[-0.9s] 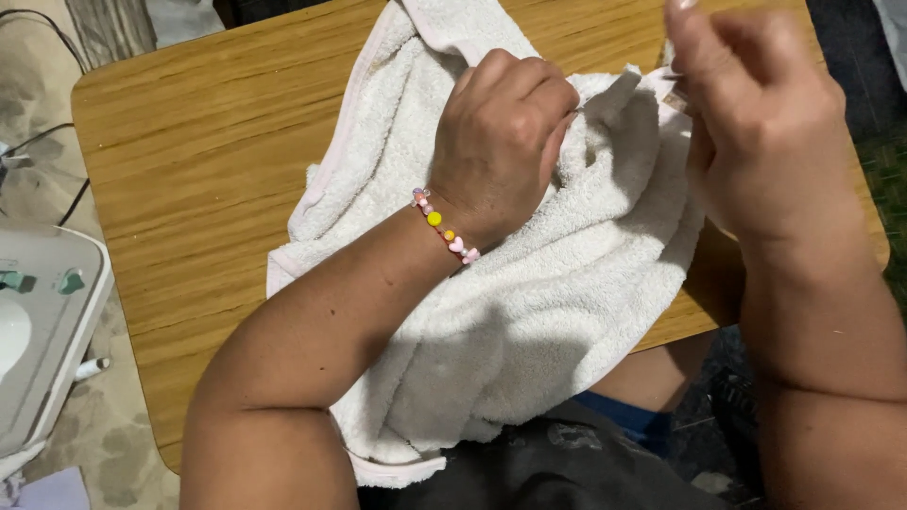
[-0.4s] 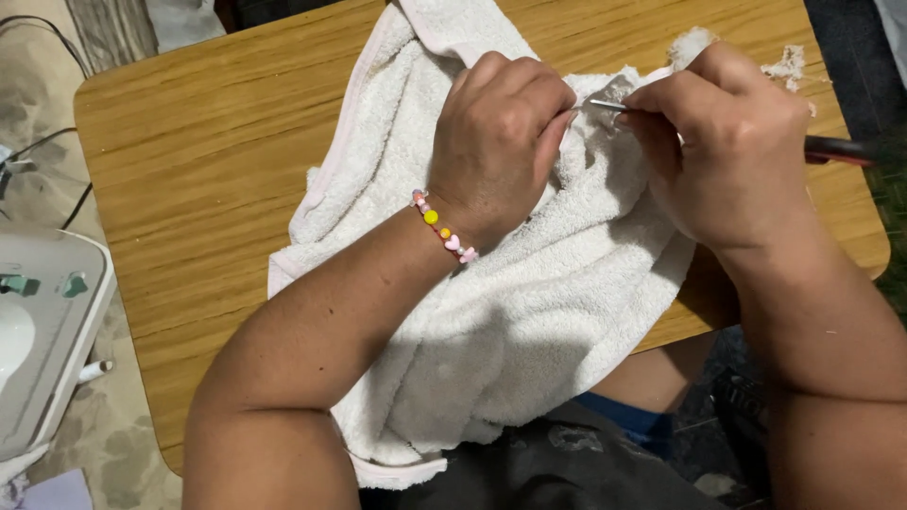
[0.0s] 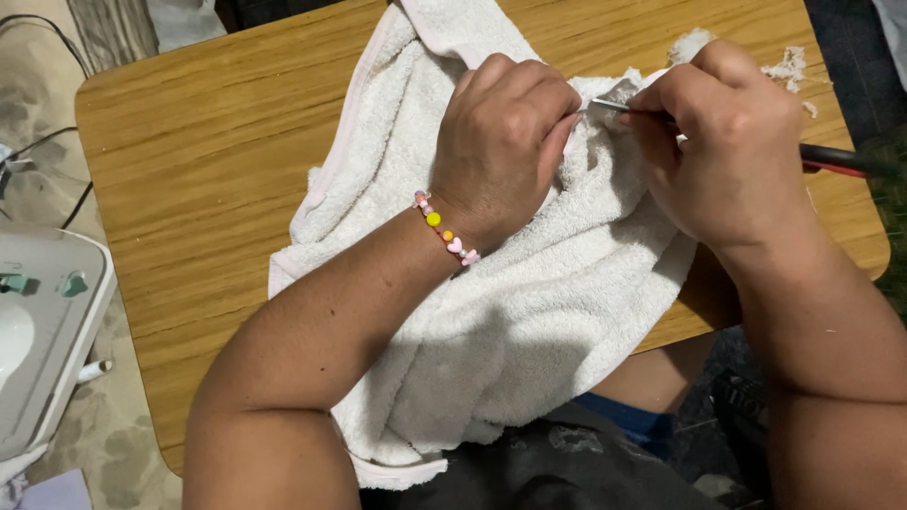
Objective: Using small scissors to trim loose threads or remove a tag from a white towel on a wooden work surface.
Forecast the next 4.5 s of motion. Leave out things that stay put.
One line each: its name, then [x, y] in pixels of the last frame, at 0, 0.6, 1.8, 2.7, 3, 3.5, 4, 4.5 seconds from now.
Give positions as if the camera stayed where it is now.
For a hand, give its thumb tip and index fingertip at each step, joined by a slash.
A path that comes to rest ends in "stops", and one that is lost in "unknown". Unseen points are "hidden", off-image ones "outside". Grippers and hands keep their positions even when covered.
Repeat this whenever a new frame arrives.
scissors with red and black handles: [723, 135] [722, 134] hidden [676, 121] [671, 120] [677, 98] [726, 81] [734, 86]
left hand: [573, 114]/[570, 114] [578, 120]/[575, 117] [572, 137]/[598, 109] [582, 129]/[600, 117] [563, 136]/[608, 106] [587, 132]/[597, 124] [585, 109]/[581, 115] [586, 111]/[589, 118]
right hand: [638, 106]/[648, 112] [617, 107]/[638, 105] [641, 98]/[624, 92] [627, 123]/[619, 114] [631, 123]/[620, 115] [633, 97]/[623, 92] [618, 106]/[630, 101] [606, 128]/[600, 118]

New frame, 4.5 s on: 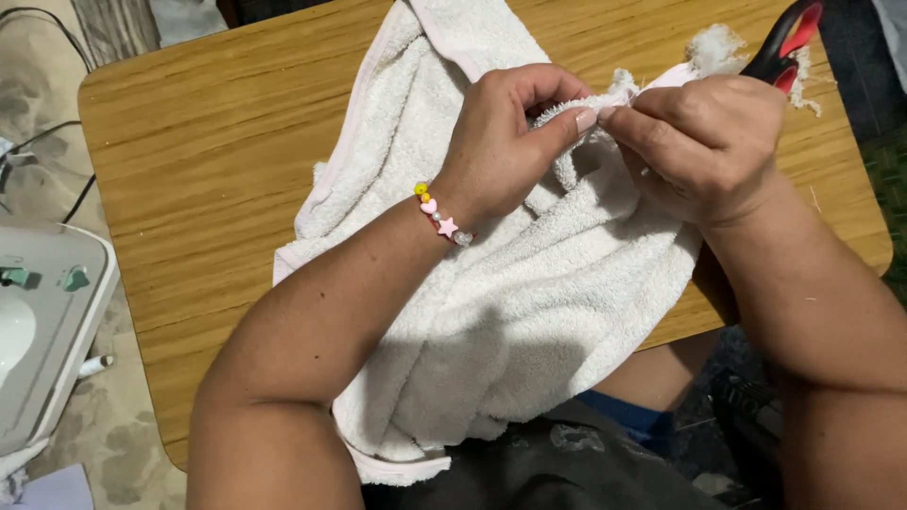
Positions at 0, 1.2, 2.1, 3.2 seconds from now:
scissors with red and black handles: [744, 85] [726, 143] [730, 137] [734, 138]
left hand: [594, 109]/[597, 116] [582, 106]/[576, 108] [586, 106]/[581, 111] [596, 114]/[592, 109]
right hand: [614, 127]/[608, 117] [602, 121]/[626, 110] [608, 121]/[642, 119] [600, 129]/[639, 119]

